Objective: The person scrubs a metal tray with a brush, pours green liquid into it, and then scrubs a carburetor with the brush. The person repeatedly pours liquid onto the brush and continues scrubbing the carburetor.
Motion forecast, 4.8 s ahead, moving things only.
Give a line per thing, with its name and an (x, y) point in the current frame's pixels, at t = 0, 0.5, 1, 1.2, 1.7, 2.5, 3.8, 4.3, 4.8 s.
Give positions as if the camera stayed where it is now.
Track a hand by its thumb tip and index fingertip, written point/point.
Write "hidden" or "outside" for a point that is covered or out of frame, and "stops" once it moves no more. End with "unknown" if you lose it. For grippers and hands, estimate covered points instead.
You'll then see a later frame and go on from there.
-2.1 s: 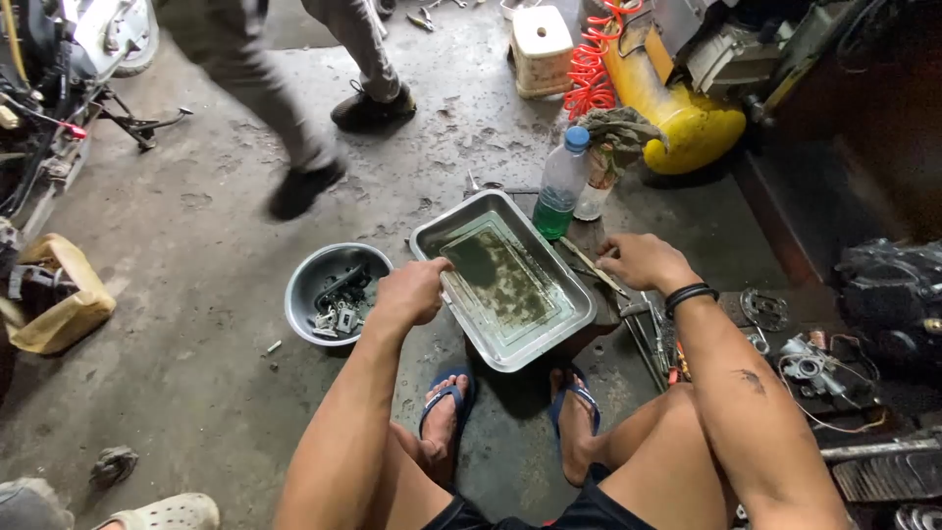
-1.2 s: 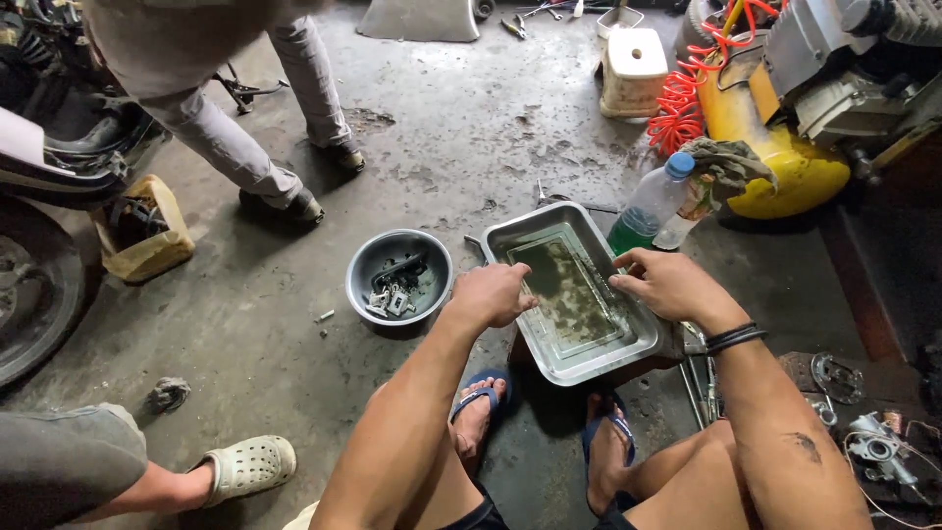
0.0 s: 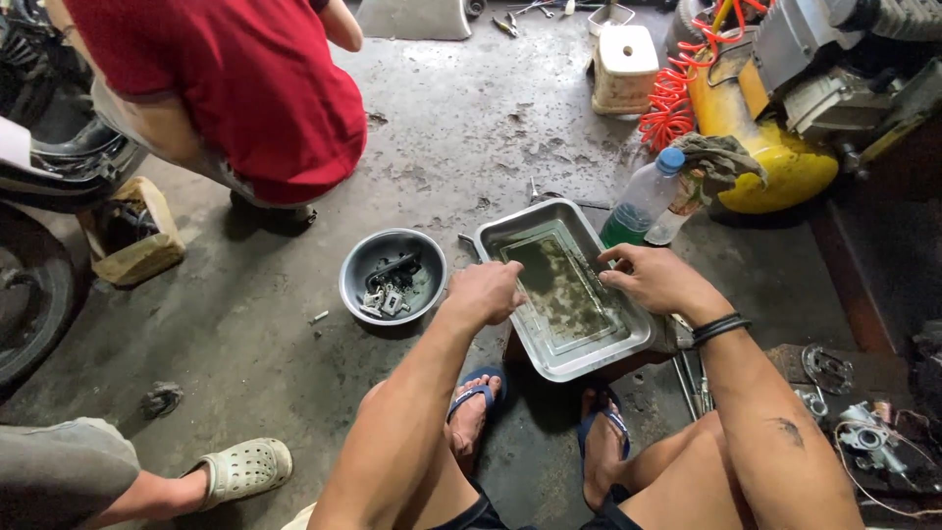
rectangular metal tray: (564, 290) (561, 288) (562, 286) (561, 284) (555, 285) (539, 282) stops
small cleaning brush: hidden hidden hidden hidden (647, 283) (639, 274) (587, 273) (591, 278) (584, 256)
left hand: (524, 298)/(519, 272) (509, 294)/(489, 284) (510, 289)/(507, 301) (515, 286)/(511, 298) (514, 281)/(502, 282) (489, 266)/(480, 262) stops
right hand: (603, 277)/(599, 261) (629, 286)/(631, 284) (631, 287)/(630, 284) (632, 286)/(631, 286) (665, 292)/(667, 291) (669, 282)/(673, 282) (617, 263)/(615, 265) (618, 271)/(615, 270) (609, 261)/(611, 261)

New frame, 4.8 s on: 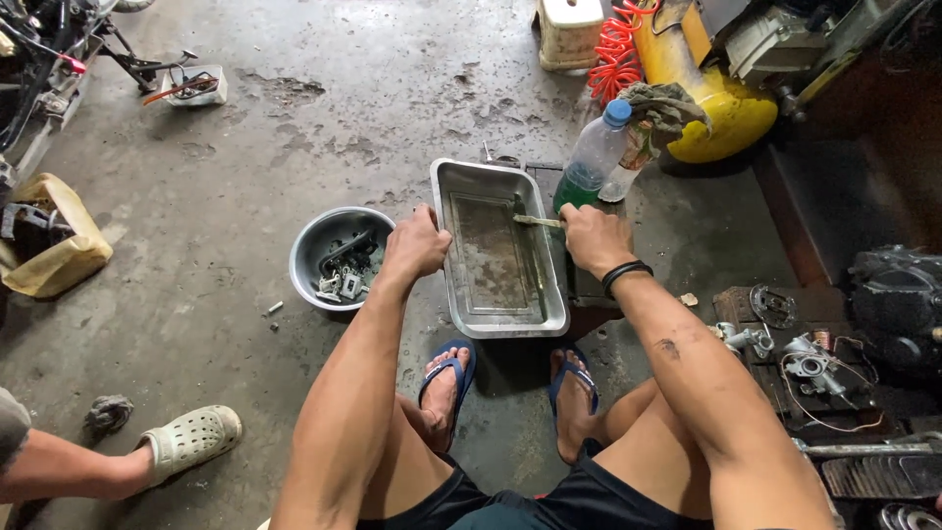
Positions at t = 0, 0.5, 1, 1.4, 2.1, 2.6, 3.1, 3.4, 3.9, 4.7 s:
small cleaning brush: (540, 221) (551, 220) (544, 243) (552, 215) (532, 240) (543, 232) (544, 212) (512, 261) (526, 251) (496, 235)
right hand: (566, 224)/(567, 223) (576, 224)/(575, 222) (569, 247)/(569, 244) (585, 227)/(580, 221) (569, 240)/(561, 239) (580, 229)/(572, 228) (572, 220)/(564, 213) (547, 255)/(536, 255) (563, 249)/(553, 244) (529, 239)/(519, 237)

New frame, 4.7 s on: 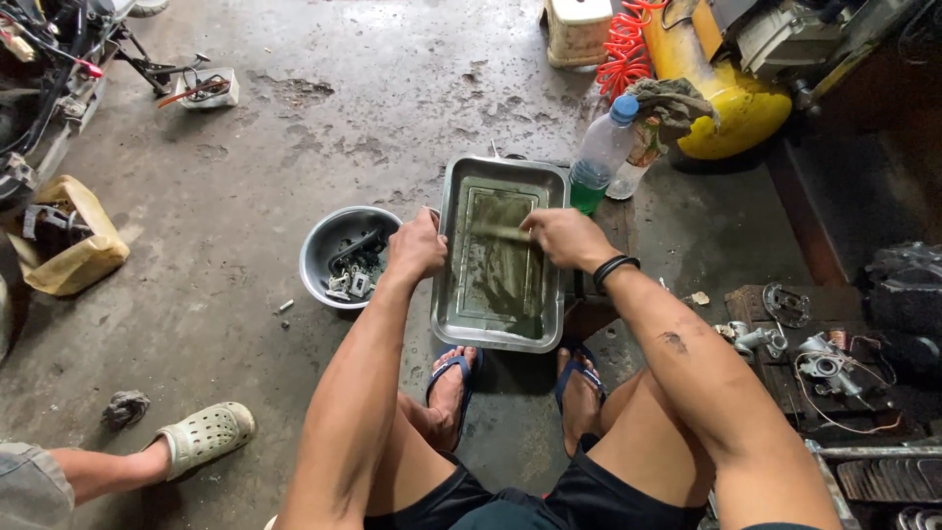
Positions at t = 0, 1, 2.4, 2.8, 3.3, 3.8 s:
small cleaning brush: (503, 233) (483, 257) (517, 201) (503, 269) (531, 241) (541, 254)
right hand: (536, 237)/(526, 234) (513, 252)/(506, 252) (541, 211)/(534, 204) (532, 254)/(521, 256) (560, 231)/(558, 226) (603, 177)/(621, 176)

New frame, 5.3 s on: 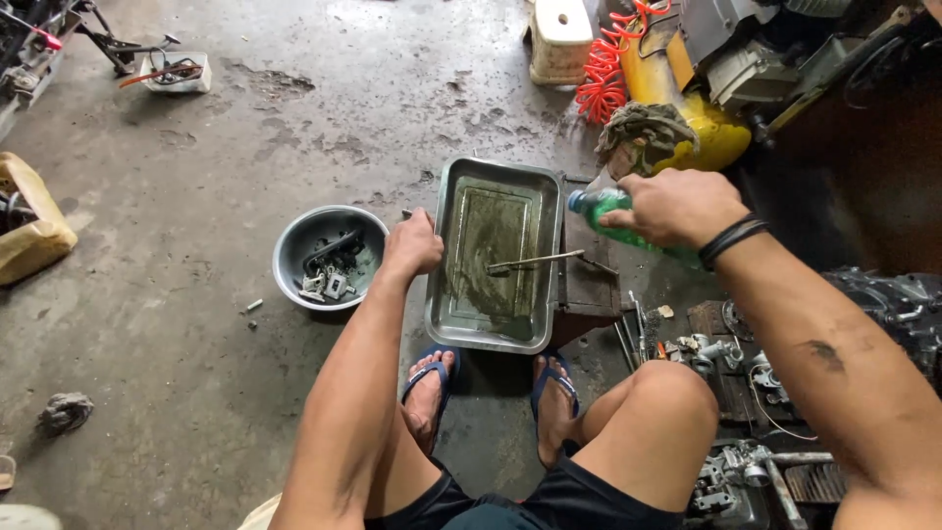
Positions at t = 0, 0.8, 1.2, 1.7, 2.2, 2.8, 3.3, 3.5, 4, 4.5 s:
blue-capped plastic bottle of green liquid: (636, 218) (652, 223) (639, 238) (641, 240) (635, 205) (626, 222) (619, 207) (618, 197) (604, 201) (585, 227)
right hand: (601, 213)/(621, 187) (598, 227)/(624, 219) (579, 244)/(595, 228) (580, 247)/(597, 235) (578, 210)/(593, 193) (566, 232)/(580, 216) (560, 216)/(575, 198) (557, 207)/(576, 186) (546, 210)/(558, 187) (529, 238)/(539, 209)

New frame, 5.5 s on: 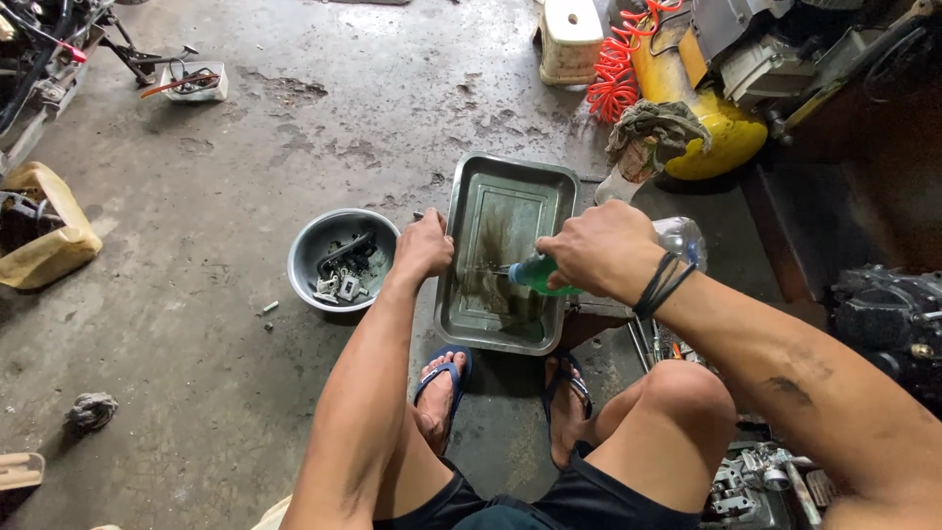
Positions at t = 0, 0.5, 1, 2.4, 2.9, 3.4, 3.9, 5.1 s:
blue-capped plastic bottle of green liquid: (605, 259) (651, 247) (652, 262) (678, 275) (671, 281) (659, 255) (622, 171) (650, 171)
right hand: (548, 279)/(550, 243) (592, 257)/(596, 220) (594, 276)/(597, 243) (613, 283)/(631, 264) (611, 296)/(624, 273) (619, 244)/(625, 216) (609, 181)/(652, 141) (647, 332)/(639, 333)

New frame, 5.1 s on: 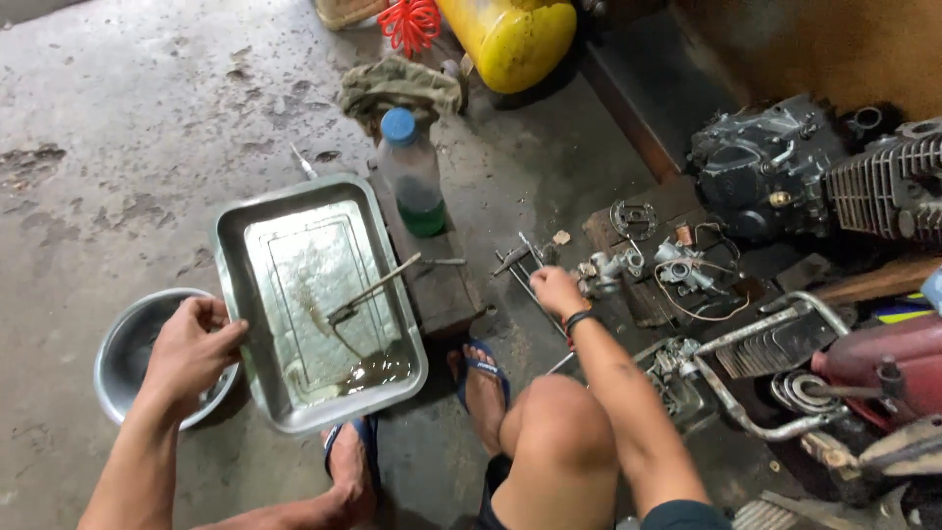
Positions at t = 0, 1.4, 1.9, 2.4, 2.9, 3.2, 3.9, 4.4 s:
rectangular metal tray: (319, 302) (345, 308) (353, 308) (350, 310) (348, 298) (350, 287) (350, 284) (342, 277)
metal-handled hammer: hidden outside (136, 66) (254, 100) (258, 117) (243, 157) stops
left hand: (244, 321)/(229, 322) (274, 323)/(261, 317) (278, 327)/(267, 319) (275, 331)/(268, 321) (271, 320)/(266, 313) (273, 307)/(268, 299) (274, 294)/(269, 292) (273, 290)/(275, 286)
right hand: (535, 279)/(529, 282) (589, 41)/(583, 15) (232, 100)/(230, 113) (310, 181)/(305, 183) (318, 184)/(318, 193) (273, 151)/(281, 155) (369, 248)/(393, 238) (408, 271)/(413, 262)

